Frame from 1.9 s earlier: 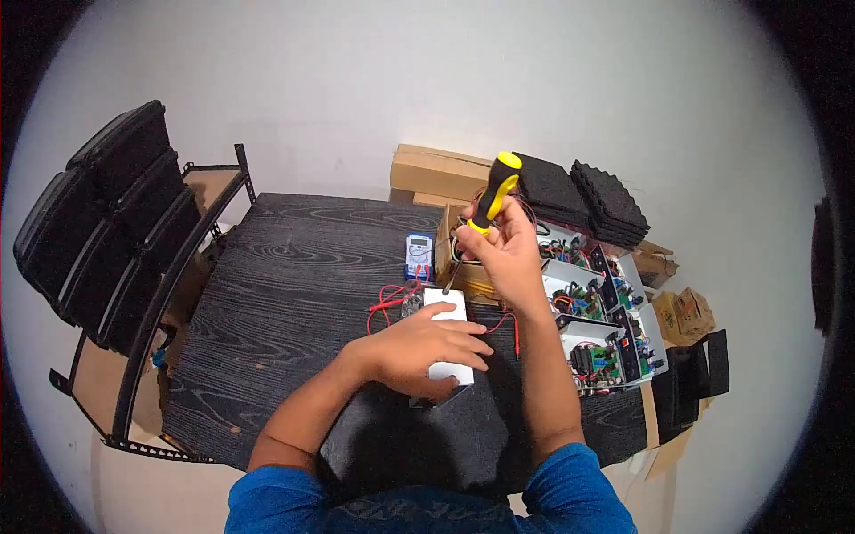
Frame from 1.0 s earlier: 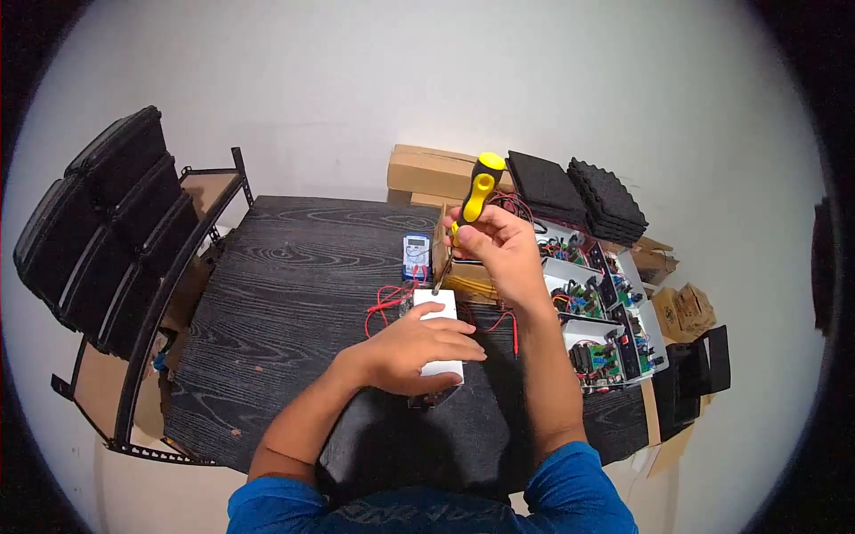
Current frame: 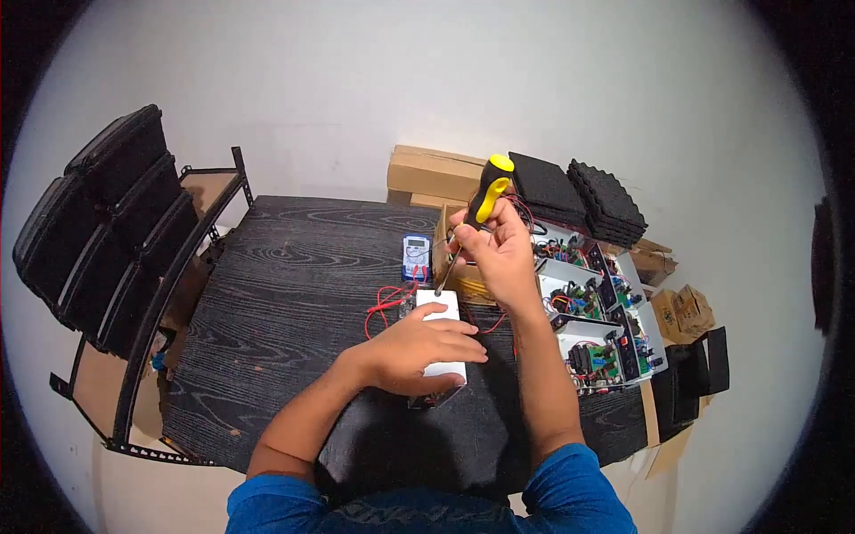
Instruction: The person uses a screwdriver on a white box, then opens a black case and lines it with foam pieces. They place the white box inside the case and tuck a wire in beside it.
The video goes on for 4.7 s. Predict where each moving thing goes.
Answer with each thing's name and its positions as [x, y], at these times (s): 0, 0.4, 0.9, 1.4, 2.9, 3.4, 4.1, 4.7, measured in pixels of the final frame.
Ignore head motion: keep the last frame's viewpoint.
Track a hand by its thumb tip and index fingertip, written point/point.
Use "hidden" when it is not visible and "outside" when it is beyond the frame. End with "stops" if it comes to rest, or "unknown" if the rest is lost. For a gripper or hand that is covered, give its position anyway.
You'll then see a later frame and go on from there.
yellow and black screwdriver: [481, 210] [479, 212] [475, 209] [467, 209] [458, 205] [456, 206] [501, 196] [469, 310]
right hand: [460, 227]/[467, 214] [459, 232]/[467, 215] [465, 229]/[453, 215] [451, 236]/[452, 218] [442, 229]/[445, 217] [444, 224]/[440, 215] [490, 210]/[489, 197] [480, 322]/[484, 308]

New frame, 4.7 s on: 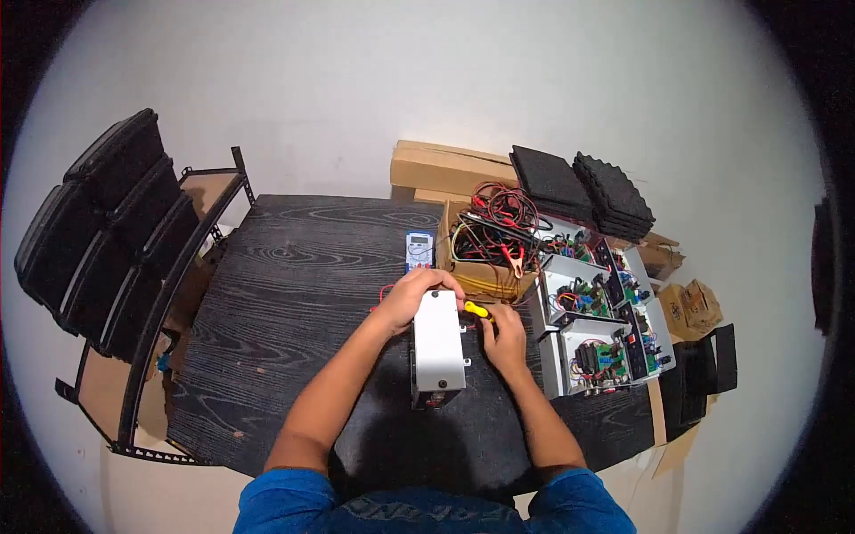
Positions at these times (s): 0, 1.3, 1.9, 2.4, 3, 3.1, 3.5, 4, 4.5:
yellow and black screwdriver: [473, 308] [466, 295] stops
white metal box: [438, 346] [434, 353] [434, 352] [408, 353] [406, 370] [418, 376] [425, 382] stops
left hand: [441, 273]/[459, 295] [461, 316]/[459, 305] [460, 317]/[458, 295] [413, 337]/[417, 279] [354, 334]/[368, 319] [369, 341]/[382, 329] [375, 342]/[388, 340] [376, 350]/[381, 326] [381, 399]/[365, 361]
right hand: [484, 320]/[488, 306] [481, 310]/[484, 296] [488, 313]/[492, 295] [445, 390]/[444, 363] [460, 388]/[459, 357] [469, 393]/[469, 364] [482, 385]/[483, 367] [483, 380]/[476, 372] [481, 399]/[479, 384]

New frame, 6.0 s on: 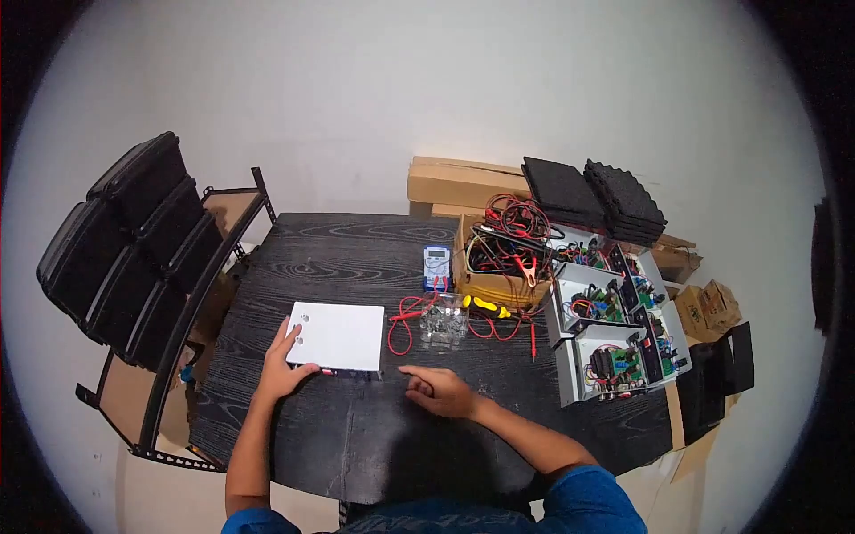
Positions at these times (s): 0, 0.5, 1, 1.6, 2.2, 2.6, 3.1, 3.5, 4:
white metal box: [337, 339] [345, 320] stops
black hard case: [85, 260] [85, 260] [85, 260] [85, 260] [80, 256] [79, 258] [78, 262] [52, 286] [135, 342]
left hand: [320, 369]/[298, 326] [327, 348]/[310, 306] [320, 347]/[302, 302] [75, 318]/[63, 307] [75, 316]/[60, 295] [76, 322]/[61, 304] [61, 314]/[48, 298] [43, 346]/[29, 336] [130, 437]/[123, 444]
right hand: [410, 395]/[400, 367] [425, 393]/[420, 378] [427, 392]/[420, 380] [427, 392]/[420, 380] [427, 391]/[421, 379] [427, 386]/[422, 376] [419, 391]/[415, 385] stops

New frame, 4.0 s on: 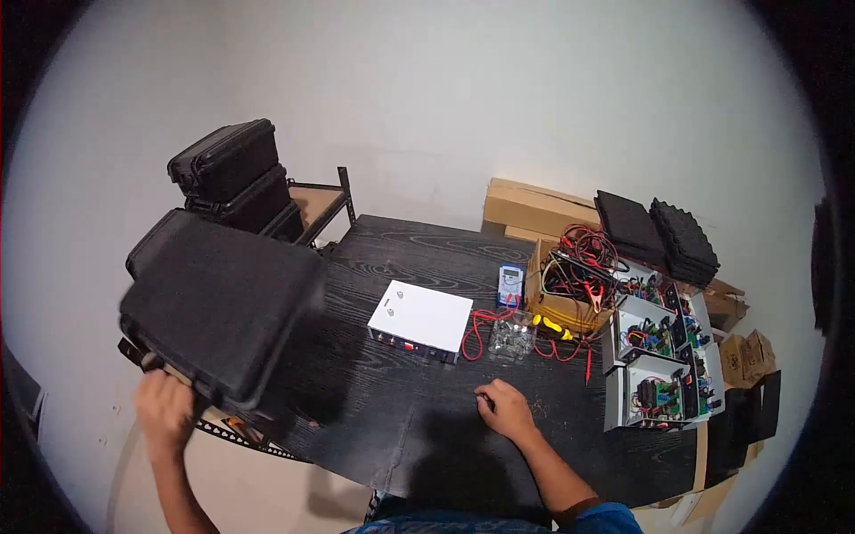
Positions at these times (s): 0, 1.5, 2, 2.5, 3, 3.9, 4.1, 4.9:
black hard case: [222, 307] [334, 391] [406, 414] [523, 432] [526, 407] stops
left hand: [187, 397]/[178, 403] [271, 400]/[259, 358] [349, 453]/[328, 389] [448, 488]/[458, 433] [460, 466]/[478, 433] [457, 449]/[468, 426] [452, 444]/[467, 426] [462, 447]/[468, 426]
right hand: [481, 401]/[480, 394] [480, 407]/[478, 397] [477, 453]/[486, 405] [551, 483]/[578, 429] [545, 483]/[545, 440] [549, 455]/[535, 421] stops

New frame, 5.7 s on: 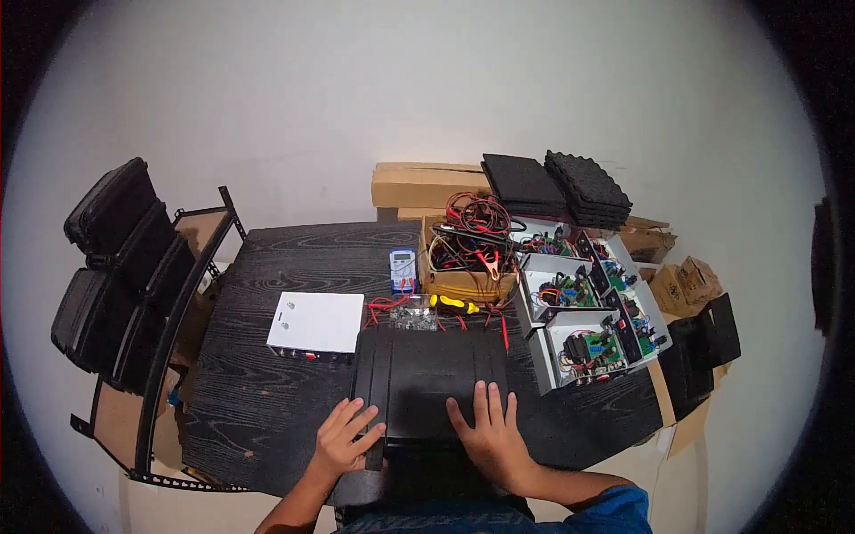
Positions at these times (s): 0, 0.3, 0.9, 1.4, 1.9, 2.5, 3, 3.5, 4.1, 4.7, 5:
black hard case: [430, 391] [431, 391] [433, 383] [431, 349] [430, 341] [431, 336] stops
flat black foam sheet: [522, 179] [522, 179] [522, 179] [522, 179] [522, 179] [520, 176] [517, 157] [566, 153] [433, 353] [428, 386] [428, 391]
left hand: [377, 443]/[382, 426] [372, 441]/[382, 425] [374, 349]/[372, 321] [362, 286]/[358, 271] [363, 297]/[358, 279] [364, 300]/[354, 281] [364, 302]/[355, 281] [359, 294]/[347, 273] [390, 326]/[380, 292] [381, 361]/[379, 338] [397, 365]/[399, 341]
right hand: [470, 430]/[452, 399] [468, 462]/[450, 405] [522, 376]/[515, 342] [505, 381]/[502, 336] [502, 373]/[505, 335] [530, 222]/[528, 206] [532, 201]/[532, 174] [611, 236]/[619, 210] [512, 376]/[511, 376] [471, 422]/[464, 403] [484, 414]/[475, 392]

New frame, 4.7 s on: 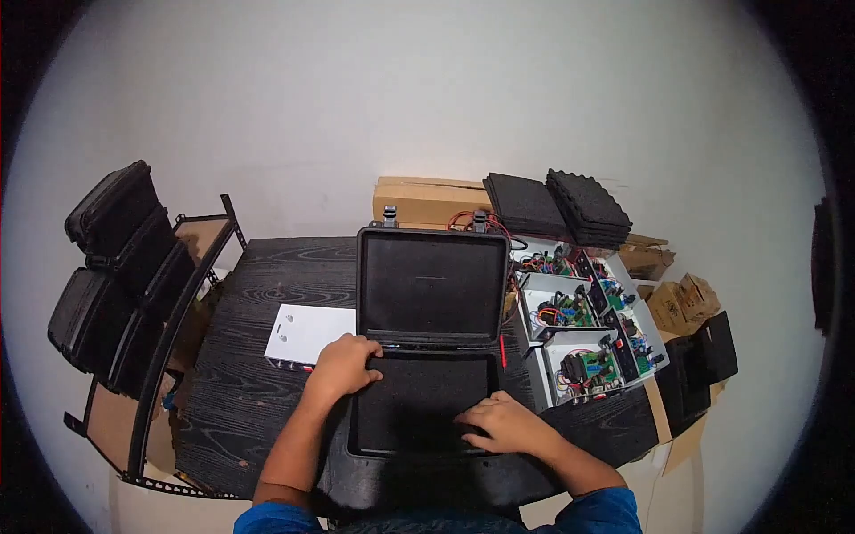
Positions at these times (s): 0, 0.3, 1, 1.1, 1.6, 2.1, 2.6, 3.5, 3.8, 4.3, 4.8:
black egg-crate foam sheet: [589, 198] [589, 198] [588, 197] [587, 197] [588, 195] [595, 167] [555, 178] [437, 286] [433, 286] stops
left hand: [379, 377]/[377, 354] [395, 382]/[397, 358] [416, 403]/[413, 385] [417, 403]/[413, 384] [418, 402]/[411, 385] [418, 402]/[411, 385] [428, 371]/[430, 359] [395, 339]/[390, 305] [414, 366]/[415, 334] stops
right hand: [467, 439]/[461, 421] [480, 432]/[472, 410] [582, 208]/[597, 201] [582, 210]/[597, 203] [585, 206]/[595, 209] [617, 186]/[620, 189] [623, 253]/[623, 252] [461, 366]/[462, 334] [459, 368]/[454, 335] [404, 318]/[400, 273] [437, 297]/[445, 248]

